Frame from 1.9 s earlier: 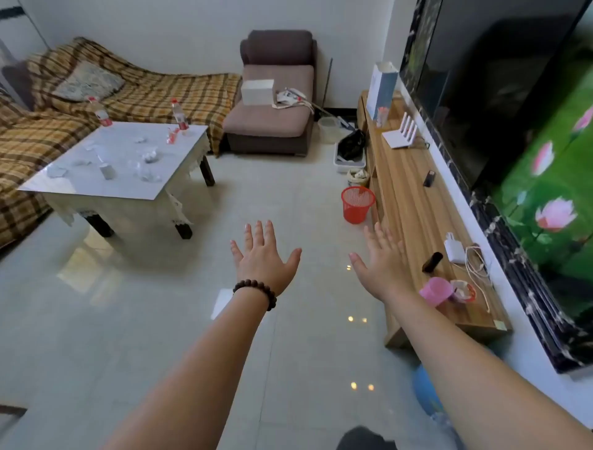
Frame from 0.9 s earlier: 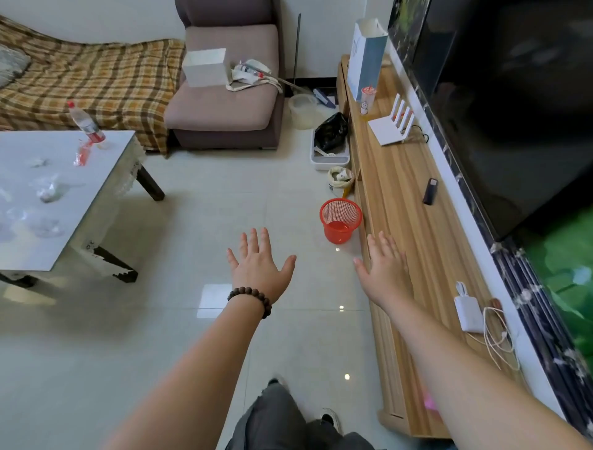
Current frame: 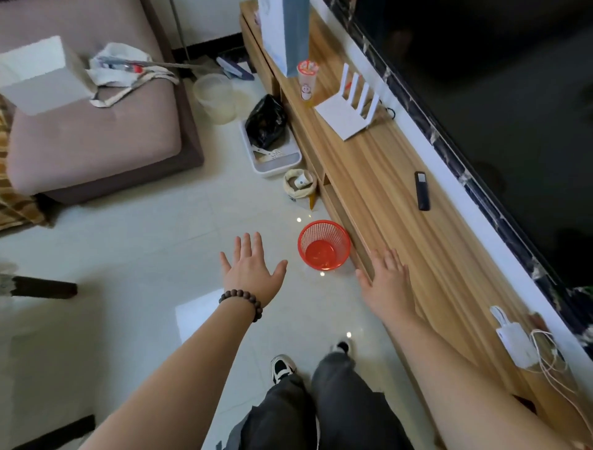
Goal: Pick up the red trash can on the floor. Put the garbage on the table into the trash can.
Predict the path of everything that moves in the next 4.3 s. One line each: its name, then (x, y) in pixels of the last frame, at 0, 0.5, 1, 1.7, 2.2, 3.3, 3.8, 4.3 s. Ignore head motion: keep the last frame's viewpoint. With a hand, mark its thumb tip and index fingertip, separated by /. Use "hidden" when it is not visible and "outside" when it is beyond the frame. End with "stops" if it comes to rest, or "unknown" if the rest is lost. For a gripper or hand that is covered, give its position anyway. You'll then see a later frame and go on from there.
red mesh trash can: (324, 246) (324, 246) (324, 246) (310, 219) (266, 142) outside outside outside
left hand: (282, 257)/(254, 230) (310, 209)/(290, 192) (308, 234)/(293, 223) (287, 209)/(280, 201) (218, 140)/(211, 131) outside outside outside
right hand: (360, 268)/(375, 246) (357, 228)/(367, 214) (335, 236)/(341, 232) (330, 213)/(335, 203) (307, 116)/(301, 98) outside outside outside

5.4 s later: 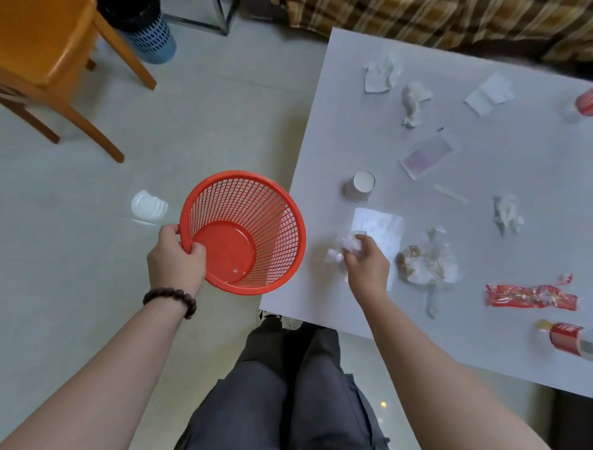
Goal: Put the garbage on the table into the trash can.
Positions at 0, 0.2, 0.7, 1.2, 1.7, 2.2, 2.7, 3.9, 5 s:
red mesh trash can: (242, 233) (253, 226) (258, 212) (261, 207) (272, 199) (288, 211) (316, 213) (393, 246) (547, 280)
crumpled clear plastic bag: (343, 249) (321, 224) (257, 224) (260, 216) (265, 210) (265, 237) (314, 219) (382, 248) hidden
white paper cup: (360, 186) (360, 186) (360, 186) (360, 186) (344, 148) (254, 206) (280, 232) (361, 270) (494, 297)
plastic bag with food scraps: (429, 265) (429, 265) (429, 265) (429, 265) (429, 265) (429, 265) (429, 265) (459, 245) (520, 277)
left hand: (194, 242)/(187, 231) (206, 234)/(204, 222) (206, 220)/(204, 212) (217, 216)/(209, 204) (220, 210)/(216, 196) (223, 212)/(225, 200) (263, 212)/(260, 201) (350, 261)/(343, 252) (500, 270)/(494, 261)
right hand: (349, 249)/(351, 237) (325, 223)/(327, 207) (313, 208)/(328, 190) (355, 200)/(353, 170) (342, 159)/(354, 134) (261, 212)/(273, 166) (395, 259)/(402, 240) (501, 251)/(495, 236) outside

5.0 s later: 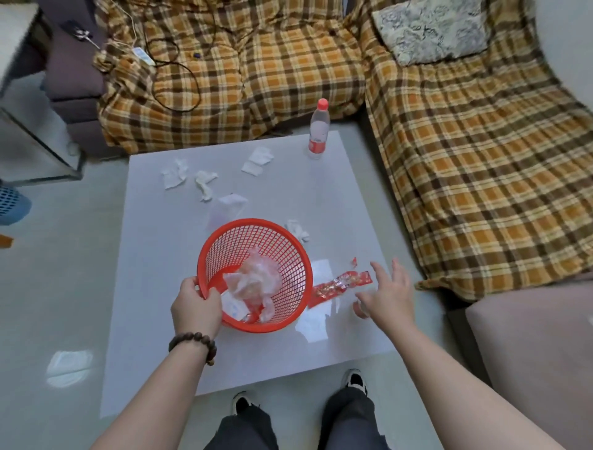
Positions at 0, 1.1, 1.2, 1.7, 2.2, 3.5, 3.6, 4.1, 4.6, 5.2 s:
red mesh trash can: (255, 276) (341, 289) (332, 294) (256, 321) (231, 322) (234, 289) (223, 280) (195, 258) (195, 256) (183, 259)
white paper cup: (233, 304) (318, 321) (311, 329) (258, 366) (246, 349) (250, 326) (234, 315) (202, 280) (206, 279) hidden
plastic bag with food scraps: (256, 280) (335, 309) (328, 311) (264, 328) (248, 319) (253, 292) (241, 285) (215, 266) (217, 264) (192, 257)
plastic bottle with red cap: (361, 309) (309, 277) (302, 283) (230, 313) (211, 313) (210, 287) (201, 278) (181, 257) (181, 258) (166, 265)
red snack wrapper: (339, 286) (339, 286) (339, 286) (339, 286) (335, 292) (245, 289) (233, 282) (207, 265) (205, 266) (197, 266)
crumpled white tissue: (297, 230) (297, 230) (297, 230) (297, 230) (297, 230) (297, 230) (297, 230) (297, 230) (274, 227) (204, 275)
left hand: (209, 285)/(207, 279) (290, 313)/(286, 288) (281, 319)/(276, 295) (231, 359)/(208, 345) (213, 373)/(196, 350) (213, 333)/(188, 322) (200, 319)/(177, 309) (174, 290)/(159, 271) (179, 290)/(161, 270) (168, 295)/(146, 288)
right hand: (360, 291)/(374, 263) (333, 263)/(326, 261) (325, 267)/(320, 260) (337, 283)/(332, 258) (340, 300)/(330, 295) (297, 268)/(286, 252) (301, 261)/(293, 245) (298, 249)/(291, 227) (274, 230)/(267, 228) (232, 242)/(230, 230)

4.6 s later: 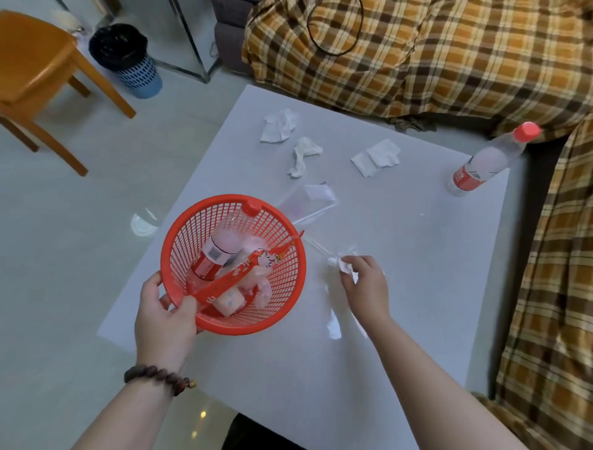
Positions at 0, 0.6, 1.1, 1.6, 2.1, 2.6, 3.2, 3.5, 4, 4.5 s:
red mesh trash can: (233, 264) (218, 259) (184, 264) (161, 278) (33, 298) outside outside (14, 72) (165, 13) outside
plastic bag with food scraps: (255, 278) (232, 253) (208, 268) hidden hidden hidden hidden hidden hidden hidden
plastic bottle with red cap: (223, 245) (201, 243) (169, 247) (137, 267) outside outside outside outside outside outside
red snack wrapper: (244, 269) (226, 262) (192, 261) (148, 285) outside outside outside outside outside outside
crumpled white tissue: (347, 265) (231, 293) (201, 297) (178, 317) (79, 345) outside outside (35, 121) (163, 63) (265, 30)
thin clear straw wrapper: (318, 246) (318, 246) (308, 246) (228, 254) hidden hidden hidden hidden hidden hidden
left hand: (193, 295)/(182, 268) (178, 296)/(160, 274) (147, 301)/(122, 284) (118, 328)/(95, 306) outside outside outside outside (129, 7)/outside outside
right hand: (345, 272)/(339, 263) (282, 274)/(291, 253) (321, 254)/(315, 248) (237, 255)/(234, 259) (24, 329)/(26, 305) outside/(2, 257) (67, 223)/(103, 208) (120, 163)/(151, 160) (209, 153)/(233, 160) (270, 145)/(286, 162)

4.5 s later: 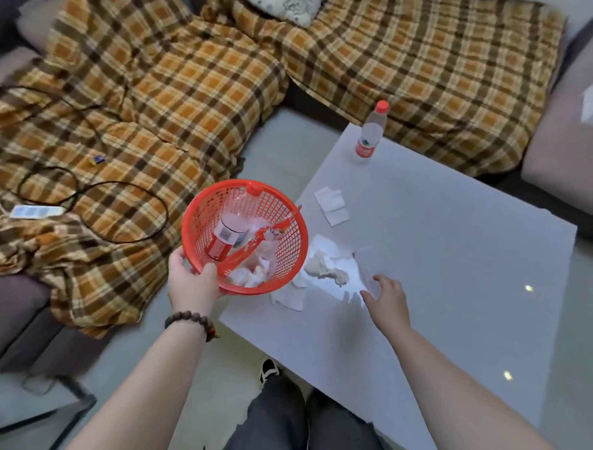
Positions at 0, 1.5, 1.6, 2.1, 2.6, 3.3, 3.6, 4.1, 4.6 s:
red mesh trash can: (245, 238) (289, 225) (283, 226) (232, 230) (221, 254) (221, 245) (197, 249) (186, 271) (187, 261)
plastic bottle with red cap: (231, 227) (286, 194) (280, 197) (227, 205) (218, 230) (211, 222) (186, 226) (176, 248) (175, 235)
red snack wrapper: (257, 241) (319, 209) (315, 209) (257, 219) (247, 241) (242, 232) (220, 236) (209, 256) (209, 245)
flat translucent plastic pouch: (372, 267) (265, 234) (260, 236) (220, 246) (211, 268) (192, 256) (185, 258) (173, 283) (174, 273)
twisted white tissue: (325, 268) (325, 268) (325, 268) (325, 268) (319, 267) (213, 266) (200, 284) (188, 305) (192, 297)
wrinkled white tissue: (290, 294) (290, 294) (290, 294) (290, 294) (290, 294) (290, 294) (290, 294) (279, 282) (243, 234)
left hand: (211, 267)/(197, 245) (248, 253)/(238, 226) (243, 255)/(234, 228) (204, 259)/(189, 240) (193, 285)/(180, 268) (190, 282)/(174, 259) (171, 280)/(155, 265) (164, 305)/(142, 291) (162, 295)/(140, 282)
right hand: (363, 290)/(376, 278) (281, 250)/(271, 219) (276, 249)/(266, 219) (307, 241)/(308, 217) (332, 276)/(325, 273) (238, 270)/(223, 263) (258, 262)/(245, 245) (288, 297)/(280, 280) (243, 241)/(239, 235)

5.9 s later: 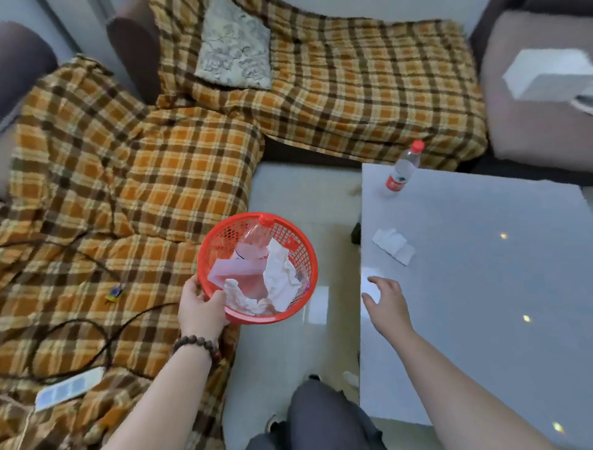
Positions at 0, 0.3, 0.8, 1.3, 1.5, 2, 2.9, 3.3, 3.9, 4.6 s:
red mesh trash can: (258, 268) (303, 221) (346, 183) (343, 175) (346, 172) (368, 141) (348, 129) (364, 110) (401, 90) (402, 72)
plastic bottle with red cap: (254, 239) (307, 200) (354, 168) (357, 164) (358, 161) (384, 126) (361, 112) hidden hidden hidden
flat translucent plastic pouch: (237, 272) (287, 220) (335, 176) (336, 167) (337, 165) (357, 132) (331, 119) (346, 101) (388, 95) (387, 85)
twisted white tissue: (244, 300) (288, 245) (328, 193) (326, 177) (327, 175) (349, 150) (331, 138) (346, 121) (378, 102) (381, 92)
wrinkled white tissue: (281, 275) (318, 239) (349, 211) (343, 203) (345, 201) (358, 181) (349, 167) (370, 149) (409, 132) (407, 118)
folded white tissue: (394, 246) (394, 246) (394, 246) (388, 241) (388, 231) (380, 134) (357, 130) (373, 109) (394, 88) (394, 77)
plastic bottle with red cap: (404, 168) (404, 168) (404, 168) (404, 168) (404, 168) (404, 168) (402, 162) (420, 85) (420, 78) (415, 79)
left hand: (221, 295)/(216, 276) (270, 235)/(267, 219) (317, 179)/(318, 168) (319, 166)/(323, 155) (321, 164)/(324, 153) (342, 134)/(345, 125) (322, 122)/(321, 114) (341, 102)/(338, 97) (370, 85)/(368, 77) (369, 76)/(367, 70)
right hand: (365, 293)/(368, 278) (384, 270)/(391, 260) (387, 242)/(401, 240) (391, 245)/(393, 241) (398, 235)/(395, 233) (388, 137)/(388, 133) (416, 147)/(417, 140) (448, 77)/(453, 69) (442, 77)/(468, 63) (430, 83)/(436, 78)

